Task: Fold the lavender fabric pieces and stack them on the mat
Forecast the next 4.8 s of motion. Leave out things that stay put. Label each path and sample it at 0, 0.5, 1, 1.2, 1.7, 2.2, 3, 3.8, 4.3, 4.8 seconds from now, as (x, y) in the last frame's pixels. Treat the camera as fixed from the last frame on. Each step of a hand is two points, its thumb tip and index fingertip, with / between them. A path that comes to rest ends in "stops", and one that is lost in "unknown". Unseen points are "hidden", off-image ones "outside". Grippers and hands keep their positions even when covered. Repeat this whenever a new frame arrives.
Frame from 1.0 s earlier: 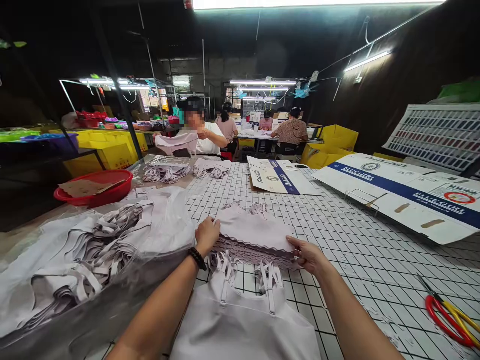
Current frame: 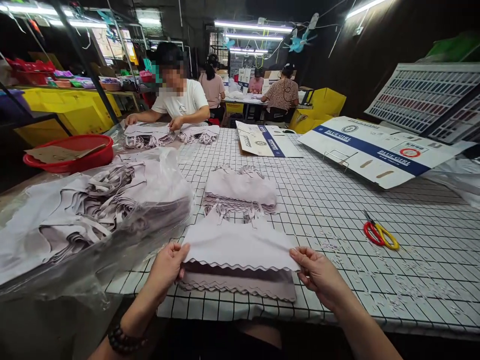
lavender scalloped fabric piece: (239, 248) (237, 260) stops
lavender scalloped fabric piece: (241, 187) (241, 187) (241, 187) (241, 187) (242, 188) (242, 188) (241, 187) (244, 189) (243, 189) (246, 170)
left hand: (191, 246)/(183, 254) (190, 258)/(185, 269) (218, 256)/(216, 233) (222, 259)/(212, 231) (211, 182)/(208, 183) (212, 183)/(209, 180) (213, 183)/(210, 182) (215, 179)/(211, 186) (211, 182)/(211, 188) (211, 157)/(212, 160)
right hand: (288, 252)/(294, 258) (289, 271)/(294, 283) (249, 269)/(257, 238) (255, 265)/(262, 235) (271, 193)/(273, 195) (267, 192)/(270, 195) (272, 189)/(270, 193) (273, 193)/(276, 195) (272, 194)/(276, 195) (281, 165)/(282, 165)

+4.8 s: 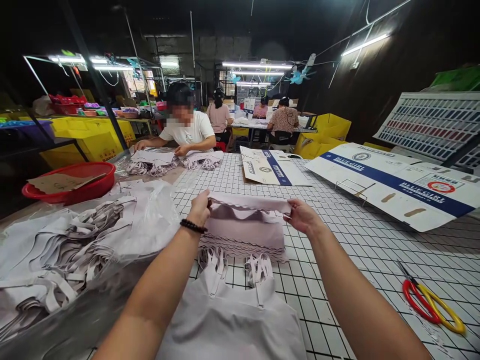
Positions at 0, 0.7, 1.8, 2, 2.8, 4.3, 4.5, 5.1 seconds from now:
lavender scalloped fabric piece: (247, 206) (238, 322) (231, 341) stops
left hand: (209, 191)/(210, 195) (185, 300)/(177, 312) (244, 346)/(251, 312) (248, 359)/(254, 316) outside/(254, 312) (209, 218)/(206, 218) stops
right hand: (287, 203)/(289, 203) (295, 328)/(304, 345) (254, 256)/(258, 260) (256, 267)/(258, 261) (219, 245)/(210, 245) (277, 235)/(280, 235) (276, 238)/(278, 237) (271, 232)/(277, 233)

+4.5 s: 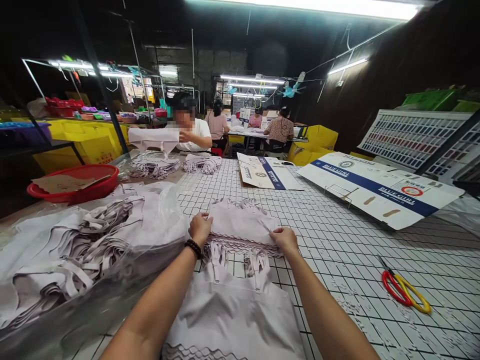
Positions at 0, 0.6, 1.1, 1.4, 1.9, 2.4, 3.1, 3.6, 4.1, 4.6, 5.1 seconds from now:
lavender scalloped fabric piece: (240, 224) (242, 224) (244, 224) (243, 292) (235, 320) (236, 319) (236, 319) (236, 319) (236, 319) hidden hidden
lavender scalloped fabric piece: hidden hidden hidden (241, 225) (241, 225) (241, 225) (243, 223) (243, 226) (244, 218) (239, 287) (237, 320)
left hand: (211, 218)/(208, 216) (213, 215)/(210, 219) (204, 211)/(204, 216) (193, 267)/(190, 277) (175, 302)/(171, 316) (178, 307)/(175, 296) (211, 221)/(208, 217) (213, 219)/(211, 222) (212, 207)/(212, 214) (190, 265)/(183, 278) (183, 310)/(177, 327)
right hand: (272, 235)/(274, 234) (268, 230)/(273, 231) (287, 227)/(286, 228) (294, 289)/(294, 292) (292, 340)/(292, 346) (293, 330)/(300, 327) (279, 234)/(281, 234) (273, 230)/(276, 231) (278, 220)/(279, 224) (295, 290)/(302, 305) (296, 339)/(303, 359)

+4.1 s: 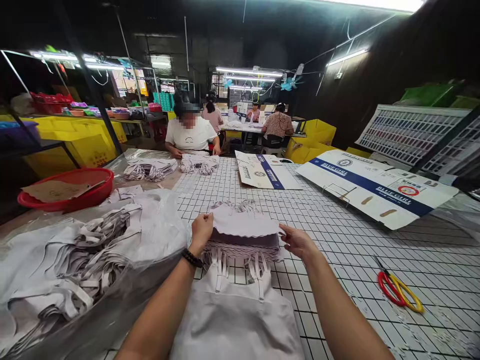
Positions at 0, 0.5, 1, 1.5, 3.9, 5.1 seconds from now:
lavender scalloped fabric piece: (245, 223) (241, 297) (240, 329) stops
left hand: (212, 213)/(212, 220) (192, 278)/(185, 290) (186, 323)/(181, 338) (180, 321)/(171, 312) (207, 218)/(207, 226) (212, 217)/(211, 222)
right hand: (278, 225)/(280, 228) (296, 300)/(303, 313) (298, 347)/outside (300, 344)/(307, 349) (270, 237)/(273, 236) unknown

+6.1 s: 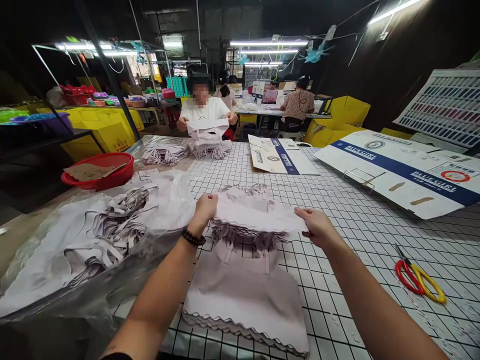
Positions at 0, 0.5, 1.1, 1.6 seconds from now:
lavender scalloped fabric piece: (255, 215) (243, 295) stops
left hand: (216, 196)/(215, 201) (194, 268)/(193, 273) (195, 272)/(191, 271) (210, 280)/(196, 280)
right hand: (293, 208)/(297, 213) (294, 296)/(299, 308) (295, 297)/(299, 310) (284, 300)/(299, 299)

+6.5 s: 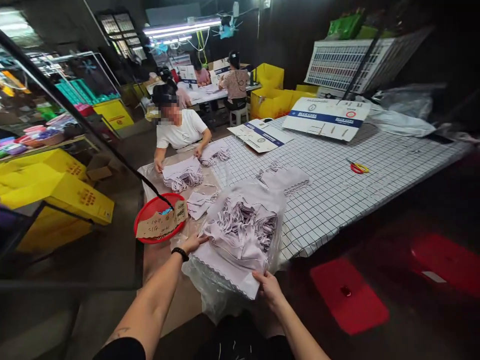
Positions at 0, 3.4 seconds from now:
stack of lavender fabric pieces: (231, 266) (239, 260)

